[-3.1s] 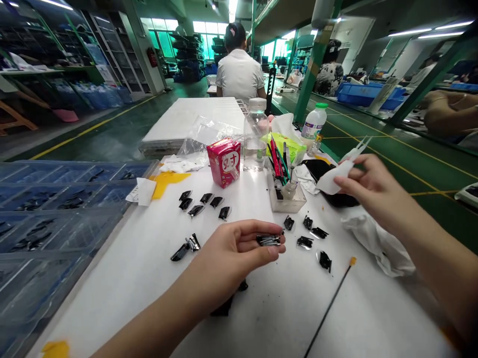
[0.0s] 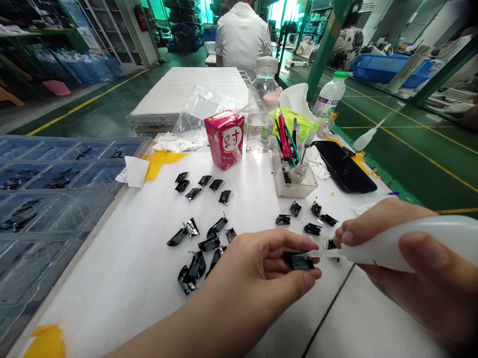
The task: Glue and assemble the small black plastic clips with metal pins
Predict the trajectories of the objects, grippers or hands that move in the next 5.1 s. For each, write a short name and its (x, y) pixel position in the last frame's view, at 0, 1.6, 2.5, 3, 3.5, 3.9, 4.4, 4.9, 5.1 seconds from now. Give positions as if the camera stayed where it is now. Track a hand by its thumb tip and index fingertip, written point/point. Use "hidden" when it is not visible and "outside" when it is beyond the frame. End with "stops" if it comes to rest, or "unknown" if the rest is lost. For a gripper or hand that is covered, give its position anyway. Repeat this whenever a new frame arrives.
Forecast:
white squeeze glue bottle: (418, 247) (419, 240) (342, 182) (330, 173) (329, 175) stops
black plastic clip with metal pin: (299, 261) (299, 258) (295, 254) (268, 218) (255, 207) (262, 211) (259, 209) stops
thin metal applicator stick: (302, 157) (302, 157) (302, 157) (302, 157) (302, 157) (358, 149) (301, 199) (307, 197) (312, 195)
left hand: (337, 281)/(331, 256) (334, 278)/(323, 255) (335, 273)/(316, 251) (293, 218)/(279, 212) (276, 208)/(268, 204) (282, 220)/(276, 211) (280, 214)/(274, 207) stops
right hand: (408, 236)/(353, 258) (397, 227)/(359, 252) unknown

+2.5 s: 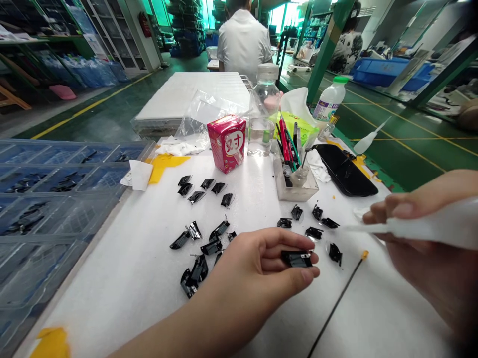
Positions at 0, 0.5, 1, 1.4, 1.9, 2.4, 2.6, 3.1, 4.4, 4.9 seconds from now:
white squeeze glue bottle: (343, 187) (330, 177) (329, 179) stops
black plastic clip with metal pin: (297, 259) (270, 222) (257, 211) (264, 215) (261, 213) (261, 213) (261, 212) (263, 210) (282, 215) (294, 231)
black part with clear window: (285, 223) (285, 223) (285, 223) (285, 223) (285, 223) (285, 223) (285, 223) (285, 223) (313, 243) (312, 245)
thin metal applicator stick: (304, 160) (304, 160) (304, 160) (353, 156) (304, 201) (309, 200) (313, 198) (330, 164) (304, 160) (304, 160)
left hand: (336, 278)/(317, 255) (295, 223)/(281, 216) (277, 213)/(270, 208) (283, 224)/(277, 216) (282, 218)/(275, 211) (284, 217)/(276, 209) (282, 217)/(276, 208) (280, 213)/(275, 207) (284, 229)/(284, 212) (290, 246)/(301, 229)

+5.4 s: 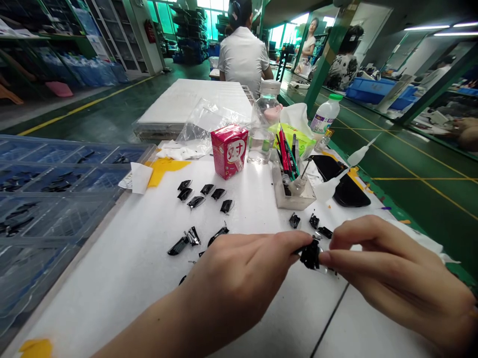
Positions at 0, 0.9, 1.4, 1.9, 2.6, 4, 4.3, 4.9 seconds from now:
black plastic clip with metal pin: (305, 246) (307, 253) (306, 250) (307, 251) (310, 256) (303, 256) (303, 257) (310, 281)
left hand: (289, 252)/(308, 241) (298, 257)/(315, 245) (295, 256)/(314, 246) (294, 256)/(312, 247) (290, 258)/(318, 255) (301, 261)/(306, 263) (305, 261)/(309, 262) (319, 269)/(312, 288)
right hand: (334, 245)/(315, 264) (333, 251)/(321, 261) (329, 247)/(317, 256) (328, 247)/(315, 256) (331, 247)/(313, 259) (308, 262)/(300, 272) (305, 264)/(302, 275) (317, 283)/(303, 283)

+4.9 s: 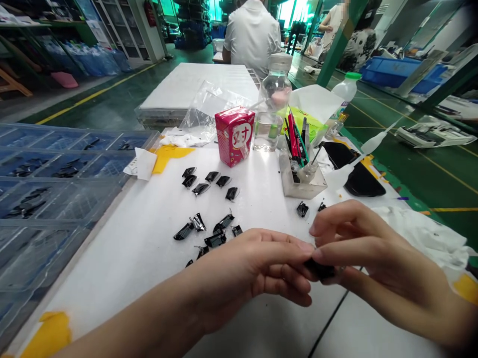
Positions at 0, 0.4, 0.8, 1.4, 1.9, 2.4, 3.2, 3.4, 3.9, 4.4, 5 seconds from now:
black plastic clip with metal pin: (320, 267) (322, 280) (314, 264) (286, 212) (291, 219) (286, 222) (285, 217) (291, 222) (309, 243) (311, 248) (308, 245)
black rod with orange tip: (339, 305) (339, 305) (339, 305) (339, 305) (339, 305) (339, 305) (316, 313) (346, 256) hidden hidden hidden
left hand: (332, 256)/(323, 275) (347, 285)/(328, 286) (333, 262)/(320, 258) (299, 221)/(291, 216) (287, 228)/(299, 222) (302, 228)/(292, 218) (306, 236)/(292, 219) (316, 247)/(301, 228) (314, 262)/(323, 265) (317, 267)/(325, 282) (312, 260)/(301, 283)
right hand: (327, 270)/(314, 269) (338, 281)/(312, 291) (324, 254)/(307, 265) (309, 335)/(318, 335) (329, 330)/(326, 332) (336, 254)/(341, 255) (322, 305)/(317, 320) (341, 261)/(314, 264) (341, 245)/(319, 247) (333, 250)/(320, 251) (333, 249)/(314, 240)

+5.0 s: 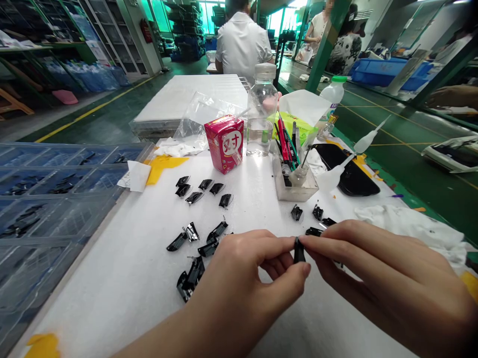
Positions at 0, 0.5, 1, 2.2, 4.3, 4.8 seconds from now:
black plastic clip with metal pin: (299, 252) (299, 252) (301, 258) (287, 238) hidden (168, 196)
left hand: (303, 267)/(292, 292) (301, 267)/(287, 292) (300, 274)/(292, 299) (286, 237)/(293, 254) (166, 189)/(172, 191) (215, 236)/(220, 233)
right hand: (323, 254)/(305, 246) (320, 254)/(301, 241) (317, 255)/(302, 250) outside unknown

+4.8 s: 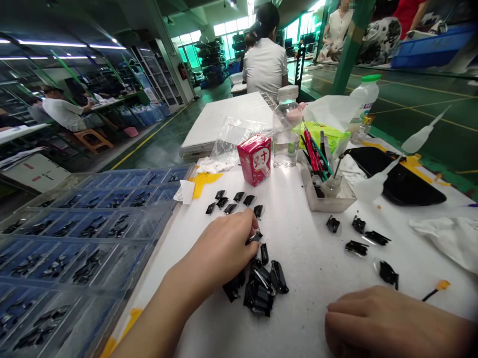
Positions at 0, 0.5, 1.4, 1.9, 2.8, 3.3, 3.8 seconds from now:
white squeeze glue bottle: (369, 188) (369, 188) outside (444, 241) (459, 242) (454, 242) (454, 243)
black plastic clip with metal pin: (254, 238) (269, 214) (334, 264) (339, 269) (339, 271) stops
left hand: (253, 241)/(256, 239) (275, 217)/(271, 222) (344, 282)/(349, 252) (345, 282)/(356, 255) (349, 286)/(356, 255) (351, 288)/(361, 258) (351, 288)/(360, 258)

